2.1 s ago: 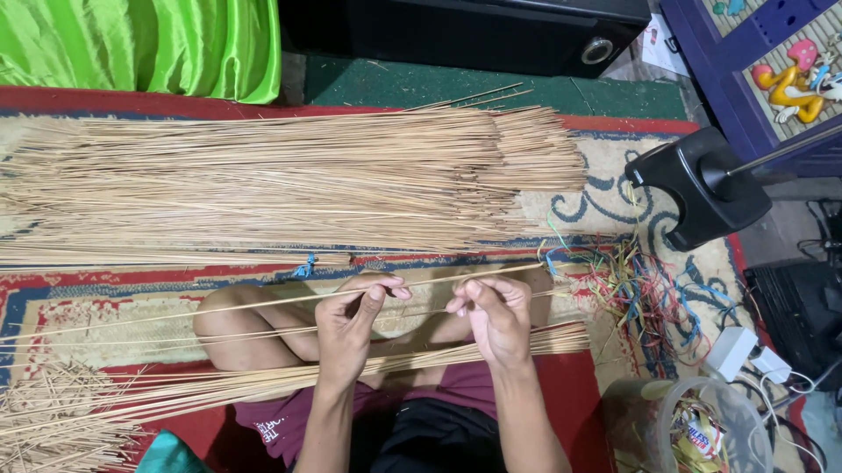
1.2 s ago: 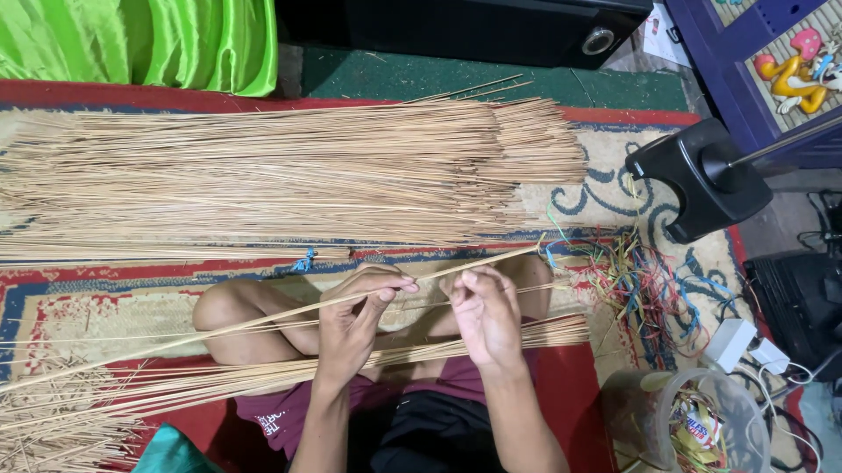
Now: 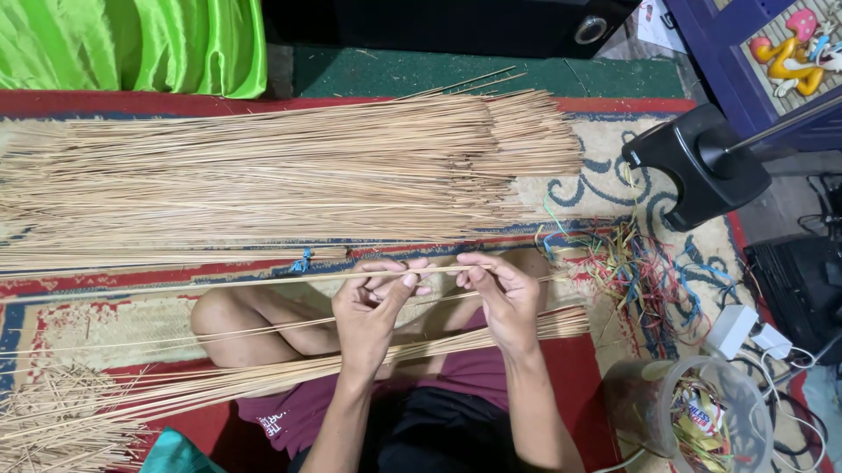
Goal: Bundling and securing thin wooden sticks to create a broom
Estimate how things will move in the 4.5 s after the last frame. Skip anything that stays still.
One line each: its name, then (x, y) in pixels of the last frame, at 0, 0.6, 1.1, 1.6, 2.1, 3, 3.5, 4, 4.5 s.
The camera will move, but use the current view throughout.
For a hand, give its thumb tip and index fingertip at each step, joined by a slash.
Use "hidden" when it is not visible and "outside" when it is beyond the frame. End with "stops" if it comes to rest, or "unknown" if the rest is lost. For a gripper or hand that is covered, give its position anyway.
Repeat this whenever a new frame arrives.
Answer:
thin wooden stick: (253, 281) (252, 279) (248, 277) (233, 266) hidden hidden hidden hidden hidden
pair of thin wooden sticks: (289, 326) (289, 326) (289, 326) (289, 326) (289, 326) (326, 315) (312, 316) (286, 322) (286, 322)
left hand: (414, 279)/(406, 271) (397, 270)/(396, 267) (365, 261)/(392, 261) (372, 269)/(367, 244) (322, 282)/(330, 280) (399, 310)/(397, 322) (394, 309)/(392, 318) (393, 283)/(390, 281) (335, 224)/(334, 225)
right hand: (474, 269)/(462, 257) (494, 263)/(468, 263) (496, 256)/(490, 286) (473, 258)/(461, 252) (498, 238)/(497, 231) (500, 283)/(494, 281) (497, 288)/(494, 286) (463, 241)/(459, 233) (422, 186)/(419, 190)

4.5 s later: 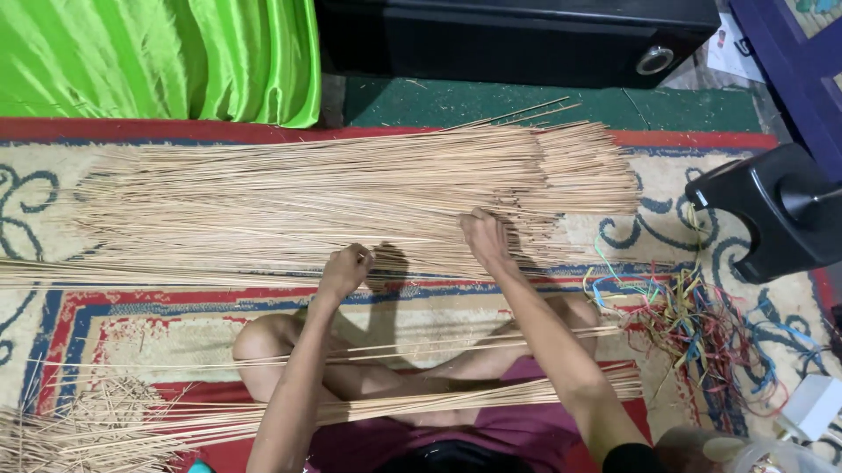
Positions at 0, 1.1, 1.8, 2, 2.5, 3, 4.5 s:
thin wooden stick: hidden (617, 332) (565, 365) (565, 378) (567, 413) (572, 439) (585, 393)
left hand: (374, 260)/(372, 260) (365, 311)/(398, 304) (428, 366)/(450, 365) (417, 380)/(442, 373) (410, 412)/(425, 402) (409, 412)/(424, 406) (460, 380)/(469, 383)
right hand: (463, 223)/(460, 227) (595, 297)/(590, 295) (543, 348)/(526, 346) (530, 358)/(517, 361) (521, 401)/(517, 399) (512, 421)/(510, 414) (500, 377)/(487, 378)

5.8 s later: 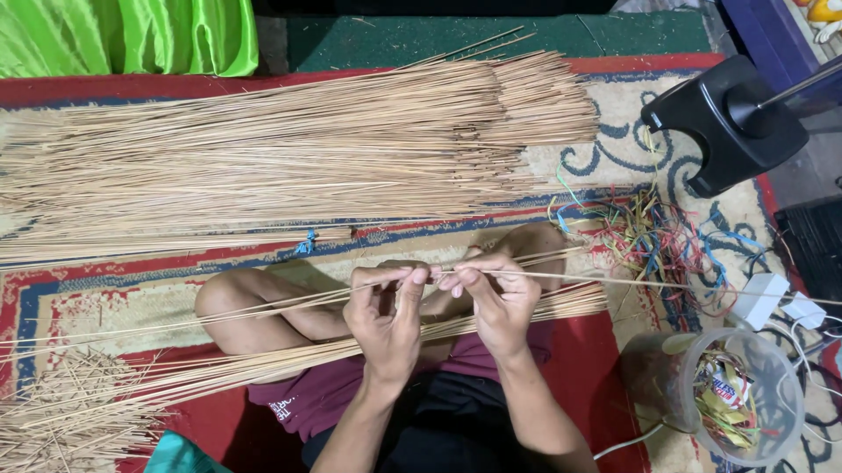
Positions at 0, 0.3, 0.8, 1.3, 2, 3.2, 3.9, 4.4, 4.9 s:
thin wooden stick: (553, 276) (553, 248) (539, 259) (536, 248) (528, 256) (524, 276) (515, 271) (412, 267) (463, 258)
left hand: (419, 270)/(408, 274) (420, 274)/(409, 280) (439, 276)/(415, 280) (423, 272)/(400, 280) (422, 274)/(403, 286) (394, 278)/(374, 296) (407, 278)/(385, 276) (367, 270)/(345, 286) (380, 268)/(360, 284)
right hand: (463, 268)/(456, 271) (487, 253)/(455, 268) (464, 274)/(452, 267) (442, 281)/(438, 288) (446, 265)/(439, 270) (437, 284)/(430, 281) (439, 278)/(433, 296) (433, 296)/(430, 308) (431, 291)/(417, 262)

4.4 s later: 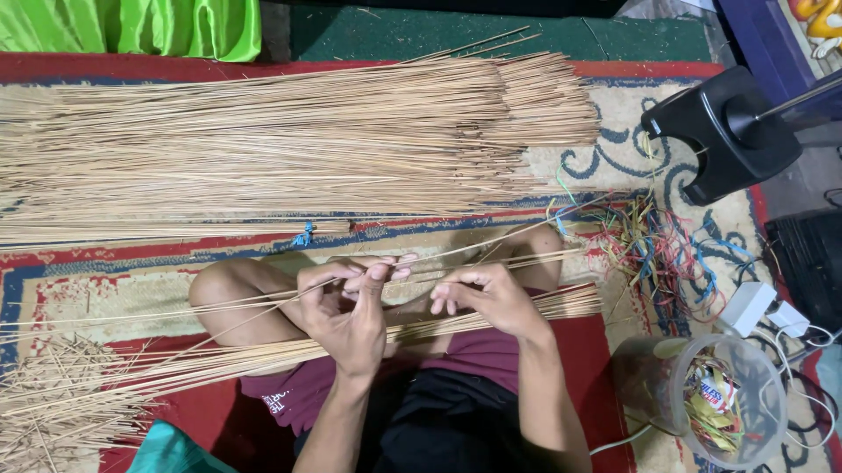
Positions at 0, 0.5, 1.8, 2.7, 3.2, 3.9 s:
thin wooden stick: (421, 260) (473, 253) (460, 242) (432, 265) (416, 259) (381, 239)
left hand: (375, 262)/(352, 276) (389, 260)/(368, 276) (326, 250)/(303, 261) (401, 261)/(390, 265) (392, 253)/(375, 261) (286, 241)/(278, 248)
right hand: (438, 290)/(435, 303) (439, 285)/(425, 255) (518, 233)/(485, 228) (461, 255)/(454, 279) (462, 249)/(455, 274) (444, 268)/(496, 184)

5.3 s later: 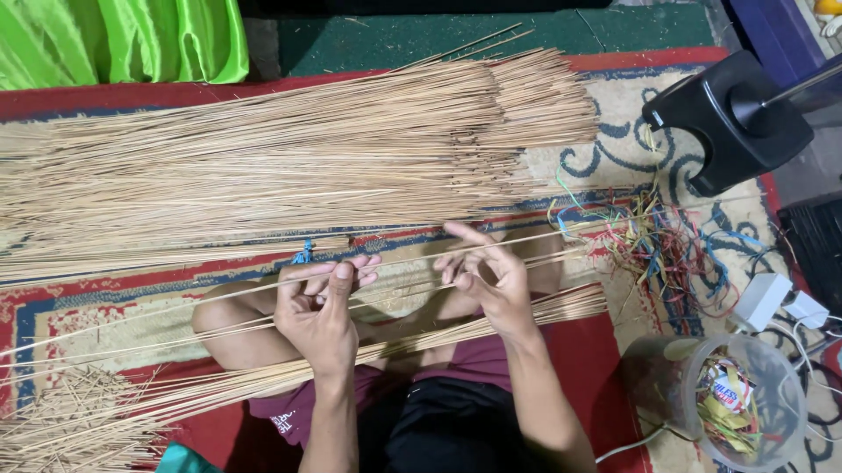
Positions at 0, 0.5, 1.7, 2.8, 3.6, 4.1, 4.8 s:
thin wooden stick: (322, 275) (313, 318) (353, 312) (397, 319) (443, 316) (444, 311) (349, 336)
left hand: (345, 262)/(334, 267) (399, 294)/(388, 298) (415, 299)/(384, 303) (414, 316)/(406, 315) (429, 312)/(399, 314) (434, 318)/(401, 318) (416, 322)/(389, 323)
right hand: (452, 281)/(449, 224) (447, 279)/(438, 296) (462, 275)/(455, 285) (488, 311)/(483, 314) (474, 319)/(462, 311) (488, 305)/(475, 309) (490, 318)/(456, 332)

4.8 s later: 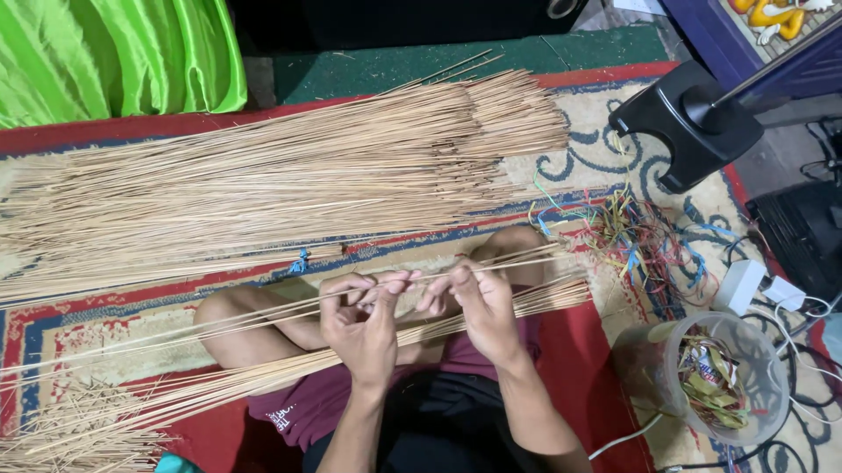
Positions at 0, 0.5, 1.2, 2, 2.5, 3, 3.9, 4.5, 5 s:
thin wooden stick: (335, 296) (292, 296) (300, 281) (298, 284) (321, 289) (353, 304) (370, 286) (371, 261) (382, 263)
left hand: (394, 282)/(370, 283) (364, 275)/(335, 283) (349, 266)/(324, 274) (352, 268)/(332, 274) (396, 272)/(371, 271) (416, 288)/(395, 290) (401, 276)/(383, 279) (394, 260)/(364, 258) (389, 261)/(358, 266)
right hand: (459, 273)/(433, 294) (443, 314)/(439, 239) (425, 289)/(414, 271) (418, 277)/(410, 281) (434, 257)/(427, 274) (450, 255)/(451, 281) (434, 259)/(437, 269) (435, 255)/(426, 258) (427, 259)/(418, 258)

